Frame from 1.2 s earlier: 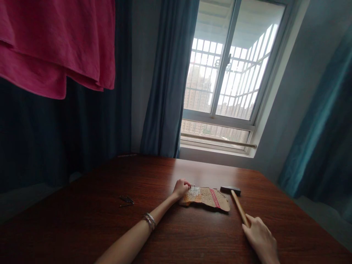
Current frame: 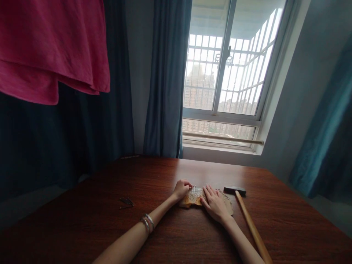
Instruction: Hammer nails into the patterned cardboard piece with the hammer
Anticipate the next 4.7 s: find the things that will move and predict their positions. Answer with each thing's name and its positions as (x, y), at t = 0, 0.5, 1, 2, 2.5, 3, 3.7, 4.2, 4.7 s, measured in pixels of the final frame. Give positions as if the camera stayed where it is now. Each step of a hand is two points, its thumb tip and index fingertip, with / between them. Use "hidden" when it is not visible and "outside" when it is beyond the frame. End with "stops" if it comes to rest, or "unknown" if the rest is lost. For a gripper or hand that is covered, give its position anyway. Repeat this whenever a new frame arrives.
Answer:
thin metal nail: hidden hidden hidden hidden (133, 199) (166, 193) (199, 194) (202, 192) (197, 188)
left hand: (188, 186)/(193, 187) (175, 181)/(177, 183) (136, 199)/(131, 201) (128, 204)/(132, 204) (129, 202)/(134, 200) (168, 193)/(166, 194) (198, 198)/(198, 196) (191, 184)/(192, 177) (192, 189)/(194, 178)
right hand: (203, 199)/(204, 187) (202, 199)/(204, 188) (202, 198)/(203, 188) (203, 198)/(203, 188) (203, 198)/(203, 188) (204, 197)/(204, 188) (202, 194)/(199, 194) (205, 191)/(203, 193) (199, 186)/(197, 186)

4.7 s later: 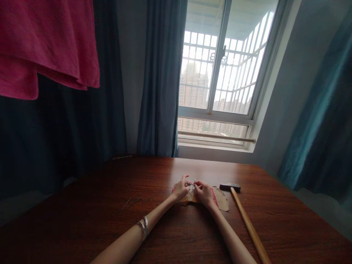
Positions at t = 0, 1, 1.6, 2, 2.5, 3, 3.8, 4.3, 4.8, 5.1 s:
wooden-handled hammer: (243, 214) (243, 214) (243, 214) (243, 214) (243, 214) (239, 210) (211, 201) stops
left hand: (189, 187)/(190, 176) (194, 188)/(194, 185) (195, 187)/(195, 186) stops
right hand: (195, 184)/(193, 185) (195, 188)/(194, 189) (196, 189)/(193, 190) (200, 189)/(197, 185) (237, 203)/(244, 193) (234, 204)/(235, 209) (212, 201)/(207, 200) (212, 201)/(209, 207) stops

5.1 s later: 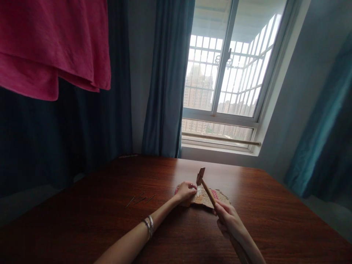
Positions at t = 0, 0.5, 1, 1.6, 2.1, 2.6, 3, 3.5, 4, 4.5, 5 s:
wooden-handled hammer: (215, 205) (214, 205) (213, 206) (213, 206) (230, 204) (248, 212) (244, 213) (245, 216) stops
left hand: (196, 191)/(197, 190) (196, 191)/(197, 190) (196, 191)/(197, 190) (196, 191)/(197, 191) (196, 192)/(197, 191) (194, 193)/(195, 190) (192, 194)/(193, 191) (192, 194)/(193, 191) (192, 194)/(193, 192) (194, 194)/(193, 188) (179, 179)/(178, 181)
right hand: (215, 203)/(213, 210) (215, 203)/(211, 206) (214, 203)/(212, 211) (214, 204)/(212, 212) (227, 204)/(226, 199) (245, 211)/(246, 205) (242, 214)/(240, 208) (243, 214)/(245, 213) (223, 203)/(223, 192) (204, 197)/(204, 190) (205, 197)/(204, 190)

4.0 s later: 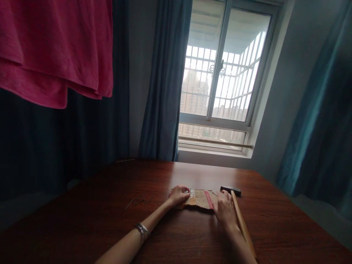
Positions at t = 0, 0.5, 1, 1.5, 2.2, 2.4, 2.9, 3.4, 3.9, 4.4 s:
thin metal nail: hidden hidden hidden (150, 199) (173, 185) (184, 188) (193, 192) (201, 190) (193, 188) (191, 192)
left hand: (189, 194)/(190, 192) (191, 194)/(190, 189) (176, 180)/(175, 182) (149, 202)/(148, 198) (171, 188)/(171, 188) (184, 187)/(184, 188) (194, 193)/(194, 194) (184, 179)/(185, 181) (182, 186)/(183, 183) (185, 189)/(186, 184)
right hand: (217, 201)/(217, 191) (200, 197)/(200, 190) (201, 197)/(200, 191) (200, 197)/(199, 191) (202, 193)/(198, 188) (196, 194)/(192, 192) (196, 195)/(194, 192) (201, 190)/(200, 189) (195, 188)/(192, 188) (194, 192)/(191, 191)

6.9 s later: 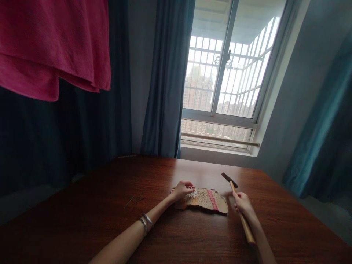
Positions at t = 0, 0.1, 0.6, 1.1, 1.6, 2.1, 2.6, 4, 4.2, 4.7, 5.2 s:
wooden-handled hammer: (239, 206) (236, 202) (225, 199) (224, 203) (224, 205) (223, 205) (221, 205) (220, 206) (220, 206) (220, 206) (224, 204)
right hand: (232, 192)/(232, 197) (229, 190)/(230, 193) (219, 190)/(220, 193) (217, 192)/(214, 193) (214, 196)/(213, 195) (212, 198)/(208, 192) (211, 199)/(208, 195) (211, 199)/(205, 192) (211, 199)/(206, 192) (211, 199)/(206, 194) (215, 198)/(211, 191)

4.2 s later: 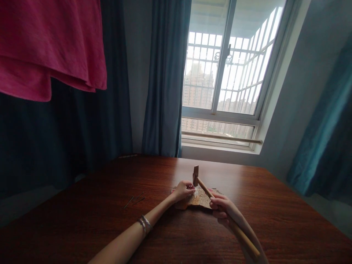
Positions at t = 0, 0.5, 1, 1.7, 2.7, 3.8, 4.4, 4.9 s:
wooden-handled hammer: (221, 208) (221, 208) (225, 205) (236, 208) (238, 209) (242, 214) stops
left hand: (195, 191)/(194, 191) (195, 191)/(194, 191) (195, 191)/(194, 191) (195, 191)/(193, 192) (194, 191)/(193, 192) (194, 192)/(193, 192) (167, 185)/(167, 183) (133, 202)/(128, 202)
right hand: (211, 200)/(206, 193) (211, 200)/(207, 194) (216, 198)/(212, 191) (233, 204)/(230, 198) (238, 208)/(235, 200) (205, 204)/(206, 191) (206, 205)/(204, 197) (207, 205)/(204, 198)

